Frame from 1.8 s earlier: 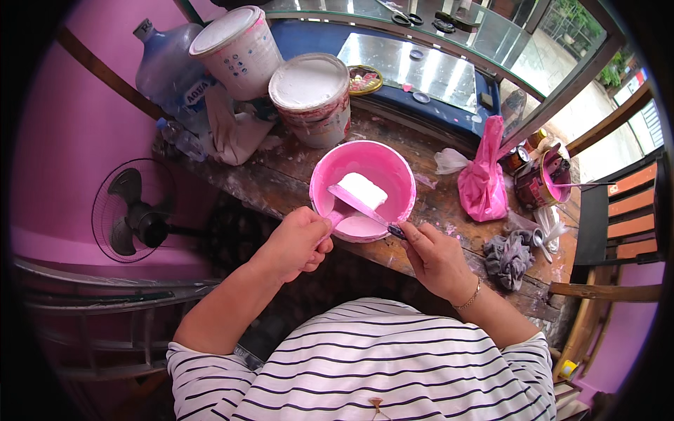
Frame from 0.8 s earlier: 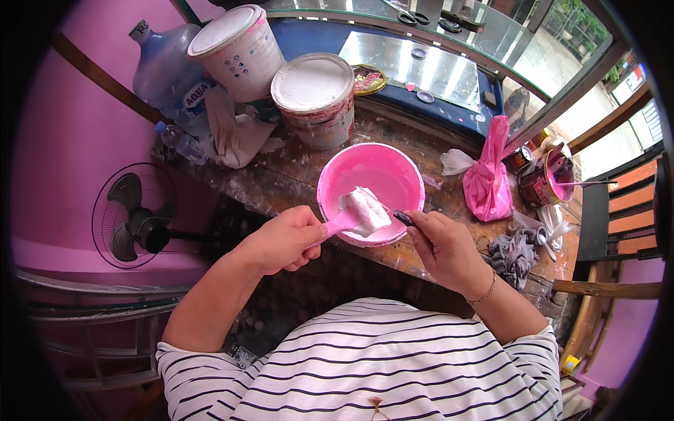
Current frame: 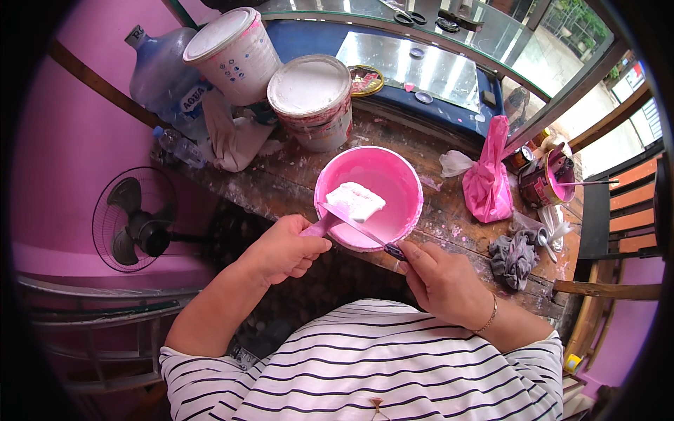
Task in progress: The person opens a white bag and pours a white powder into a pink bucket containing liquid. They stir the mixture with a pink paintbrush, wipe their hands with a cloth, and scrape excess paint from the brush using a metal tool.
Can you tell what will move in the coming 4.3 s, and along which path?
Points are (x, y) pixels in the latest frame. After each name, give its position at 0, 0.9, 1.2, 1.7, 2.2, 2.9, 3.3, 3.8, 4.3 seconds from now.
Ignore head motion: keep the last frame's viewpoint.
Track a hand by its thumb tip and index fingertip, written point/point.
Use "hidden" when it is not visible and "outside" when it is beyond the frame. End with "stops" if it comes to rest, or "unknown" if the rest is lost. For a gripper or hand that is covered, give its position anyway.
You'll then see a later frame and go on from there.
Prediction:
pink-handled paintbrush: (339, 212) (342, 226) (346, 219) (344, 226) (337, 228) (336, 224) (337, 224) (338, 222) (344, 225)
black-handled metal knife: (371, 237) (410, 201) (413, 200) (395, 212) (382, 232) (387, 233) (388, 237) (384, 235) (380, 239)
left hand: (329, 243)/(318, 241) (325, 255)/(317, 247) (324, 241)/(315, 246) (320, 233)/(324, 255) (312, 239)/(317, 260) (314, 234)/(321, 253) (312, 236)/(320, 254) (316, 238)/(329, 255) (317, 245)/(320, 263)
right hand: (414, 258)/(409, 239) (435, 225)/(433, 218) (442, 234)/(440, 221) (420, 242)/(416, 222) (407, 252)/(404, 238) (413, 263)/(410, 245) (417, 264)/(413, 247) (418, 261)/(415, 244) (414, 266)/(408, 246)

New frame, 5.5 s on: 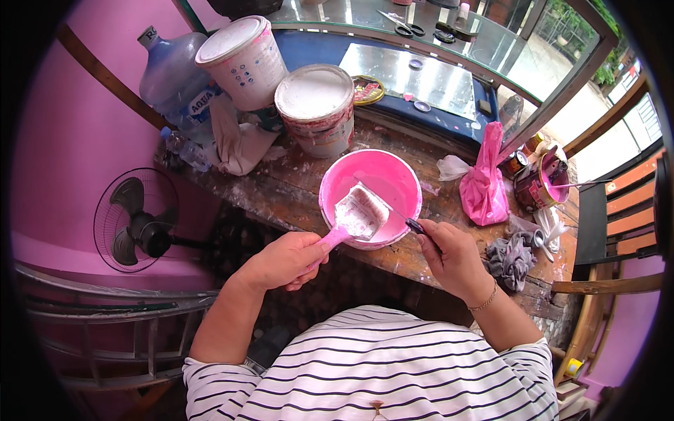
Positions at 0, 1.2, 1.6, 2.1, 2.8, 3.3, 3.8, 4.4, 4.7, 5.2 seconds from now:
pink-handled paintbrush: (345, 227) (343, 219) (336, 221) (340, 224) (335, 215) (343, 216) (341, 226) (326, 215) (340, 223) (349, 233)
black-handled metal knife: (398, 215) (393, 232) (385, 220) (392, 212) (404, 204) (405, 211) (412, 218) (559, 172) (594, 186) hidden
left hand: (329, 245)/(321, 265) (316, 247)/(308, 239) (311, 249)/(303, 243) (316, 241)/(309, 252) (312, 226)/(315, 242) (319, 233)/(330, 247) (319, 242)/(328, 255) (306, 242)/(317, 252) (318, 251)/(329, 256) (333, 259)/(342, 266)
right hand: (418, 246)/(415, 229) (417, 254)/(413, 235) (415, 241)/(413, 229) (421, 240)/(418, 225) (431, 237)/(430, 220) (427, 241)/(425, 222) (432, 242)/(432, 224) (566, 209)/(571, 191) (606, 204)/(607, 194) (572, 166)/(572, 168)

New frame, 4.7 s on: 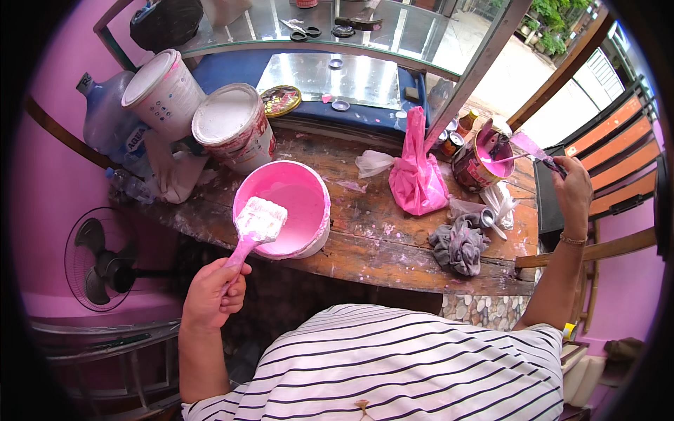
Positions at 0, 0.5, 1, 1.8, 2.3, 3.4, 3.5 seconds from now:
pink-handled paintbrush: (250, 239) (258, 247) (254, 245) (310, 208) (310, 207) (252, 326) (252, 340)
open pink paint bucket: (282, 209) (282, 209) (282, 209) (282, 209) (283, 212) (260, 390) (263, 401)
left hand: (233, 268)/(245, 271) (247, 274)/(257, 279) (256, 266)/(262, 274) (216, 227)/(225, 224) (233, 234)/(242, 232) (214, 389)/(253, 381) (217, 405)/(254, 393)
right hand: (557, 170)/(556, 160) (514, 137)/(514, 139) (398, 186)/(396, 184) (335, 230)/(341, 232) (343, 227)/(344, 220) (314, 320)/(321, 312) (310, 332)/(318, 324)

